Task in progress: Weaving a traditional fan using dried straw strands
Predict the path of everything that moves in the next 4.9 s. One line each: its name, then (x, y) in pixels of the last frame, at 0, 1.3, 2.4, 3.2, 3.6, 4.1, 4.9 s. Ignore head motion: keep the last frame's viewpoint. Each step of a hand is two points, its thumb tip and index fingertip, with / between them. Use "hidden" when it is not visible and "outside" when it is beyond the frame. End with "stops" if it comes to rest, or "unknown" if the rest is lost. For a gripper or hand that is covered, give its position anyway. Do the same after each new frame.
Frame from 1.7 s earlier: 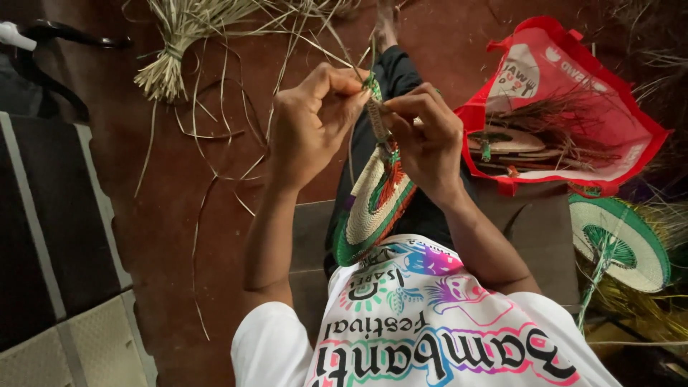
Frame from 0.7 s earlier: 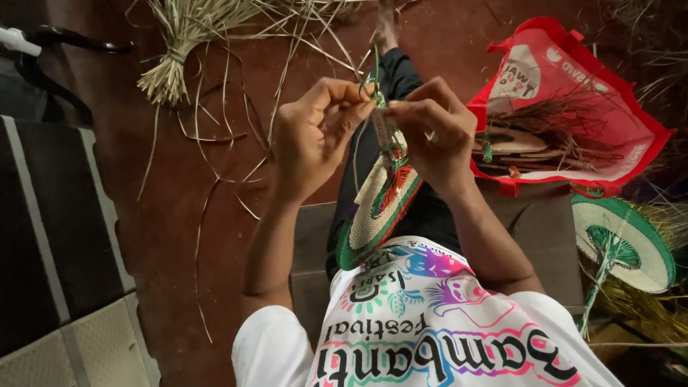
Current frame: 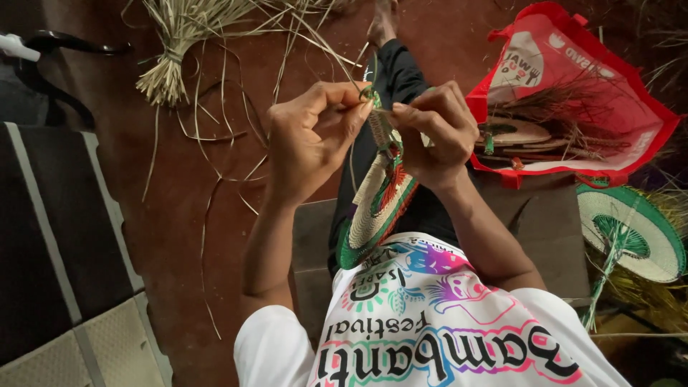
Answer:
round woven straw fan with green, orange and purple trim: (381, 200) (387, 190) (404, 166) (408, 171) (418, 173) (418, 185) (405, 196)
dark-bladed knife: (517, 218) (517, 218) (517, 218) (585, 219) (491, 152) (460, 121) (438, 117)
left hand: (368, 105)/(366, 102) (368, 98)/(364, 97) (362, 76)/(361, 83) (401, 94)/(394, 95) (423, 91)/(419, 98) (435, 94)/(435, 92) (423, 101)/(427, 97)
right hand: (392, 106)/(386, 111) (383, 119)/(384, 115) (508, 231)/(532, 226) (561, 239)/(569, 236) (498, 117)/(479, 120) (455, 128)/(422, 136) (447, 118)/(418, 141)

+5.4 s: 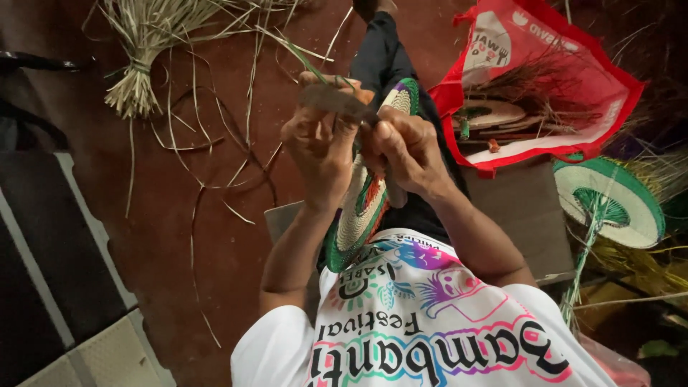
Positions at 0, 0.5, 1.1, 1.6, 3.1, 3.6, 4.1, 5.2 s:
round woven straw fan with green, orange and purple trim: (365, 188) (332, 158) (313, 152) (328, 149) (340, 191) stops
dark-bladed knife: (368, 116) (574, 12) (497, 181) (459, 209) stops
left hand: (363, 109)/(362, 99) (242, 86)/(240, 80) (197, 90)/(184, 93) (250, 52)/(245, 48) (309, 100)/(299, 95) (310, 94)/(305, 89) (313, 90)/(304, 82) (314, 86)/(303, 84)
right hand: (383, 128)/(379, 160) (543, 25)/(543, 37) (504, 158)/(501, 160) (501, 201)/(498, 193) (335, 109)/(326, 95) (340, 101)/(328, 94) (343, 98)/(335, 98) (348, 109)/(338, 102)

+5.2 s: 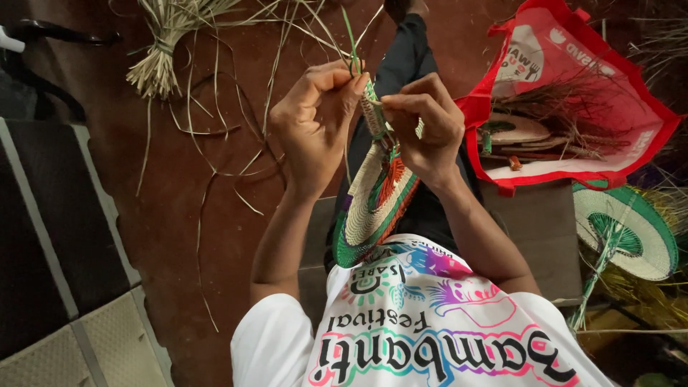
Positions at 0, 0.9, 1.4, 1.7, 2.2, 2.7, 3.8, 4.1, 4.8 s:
left hand: (365, 85)/(355, 82) (362, 85)/(353, 79) (363, 97)/(354, 86) (362, 92)/(354, 86) (361, 95)/(353, 86) (361, 94)/(354, 83) (354, 96)/(349, 91) (358, 101)/(357, 91) (356, 93)/(354, 82)
right hand: (389, 112)/(383, 103) (383, 115)/(382, 106) (387, 120)/(384, 107) (382, 119)/(380, 108) stops

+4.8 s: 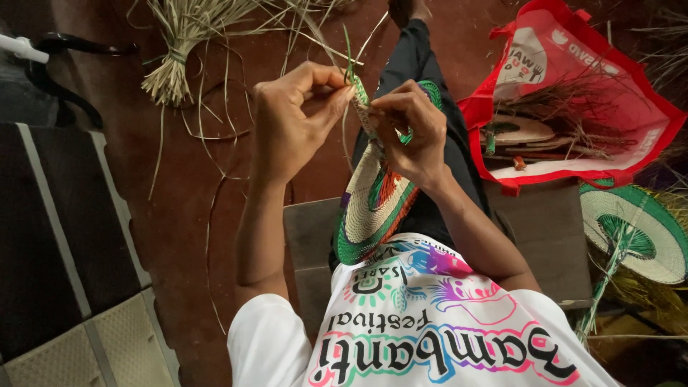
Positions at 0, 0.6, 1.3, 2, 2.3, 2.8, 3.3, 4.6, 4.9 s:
round woven straw fan with green, orange and purple trim: (382, 185) (386, 190) (389, 185) (385, 174) (385, 177) (386, 185) (397, 183) (388, 184) (389, 184)
left hand: (351, 94)/(348, 84) (364, 99)/(359, 91) (375, 102)/(373, 92) (365, 95)/(363, 76) (368, 92)/(365, 82) (368, 86)/(363, 93) (386, 97)/(378, 102) (367, 100)/(361, 88) (369, 100)/(362, 90)
right hand: (374, 121)/(374, 109) (375, 103)/(380, 94) (384, 105)/(387, 101) (378, 152)/(382, 128) (373, 132)/(373, 126) (380, 127)/(388, 122) (394, 131)/(393, 126) (391, 126)/(380, 104) (390, 125)/(380, 102)

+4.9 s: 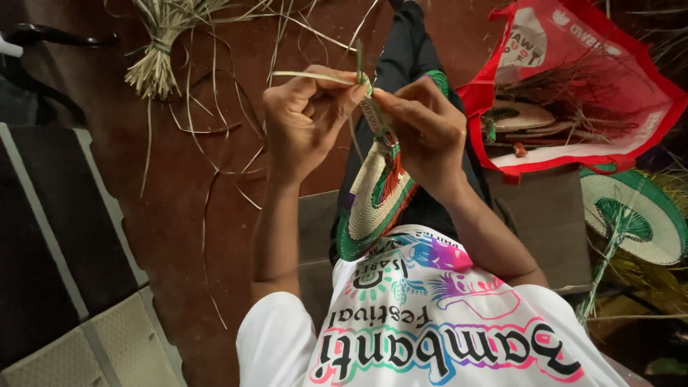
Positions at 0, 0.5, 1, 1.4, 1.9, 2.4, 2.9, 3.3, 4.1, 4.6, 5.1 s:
left hand: (361, 93)/(354, 83) (350, 87)/(347, 75) (376, 110)/(367, 117) (365, 104)/(354, 106) (344, 90)/(335, 89) (343, 91)/(329, 88) (345, 88)/(334, 85) (352, 95)/(344, 86) (356, 92)/(346, 88) (357, 96)/(352, 90) (352, 91)/(347, 85)
right hand: (384, 119)/(374, 95) (374, 103)/(373, 96) (372, 97)/(367, 88) (368, 113)/(364, 104) (367, 110)/(369, 97) (373, 93)/(370, 96) (379, 111)/(371, 104) (364, 117)/(372, 101) stops

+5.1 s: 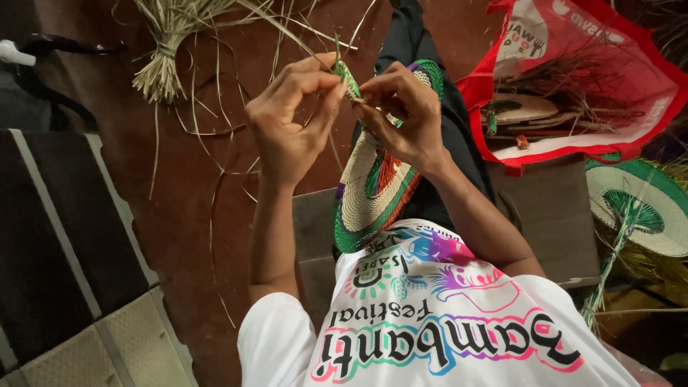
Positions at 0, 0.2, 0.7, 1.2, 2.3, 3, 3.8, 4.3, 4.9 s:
round woven straw fan with green, orange and purple trim: (382, 168) (381, 170) (383, 181) (382, 182) (386, 180) (389, 185) (385, 164) (385, 162) (385, 169)
left hand: (343, 89)/(337, 83) (345, 87)/(336, 83) (355, 90)/(348, 92) (357, 93)/(350, 93) (362, 91)/(359, 89) (376, 93)/(375, 89) (346, 83)/(347, 81) (359, 90)/(352, 77) (354, 82)/(343, 79)
right hand: (355, 111)/(361, 95) (351, 111)/(367, 89) (364, 94)/(360, 91) (386, 98)/(377, 105) (377, 94)/(379, 90) (388, 83)/(378, 90) (379, 135)/(376, 132) (377, 133)/(371, 134) (382, 110)/(368, 89)

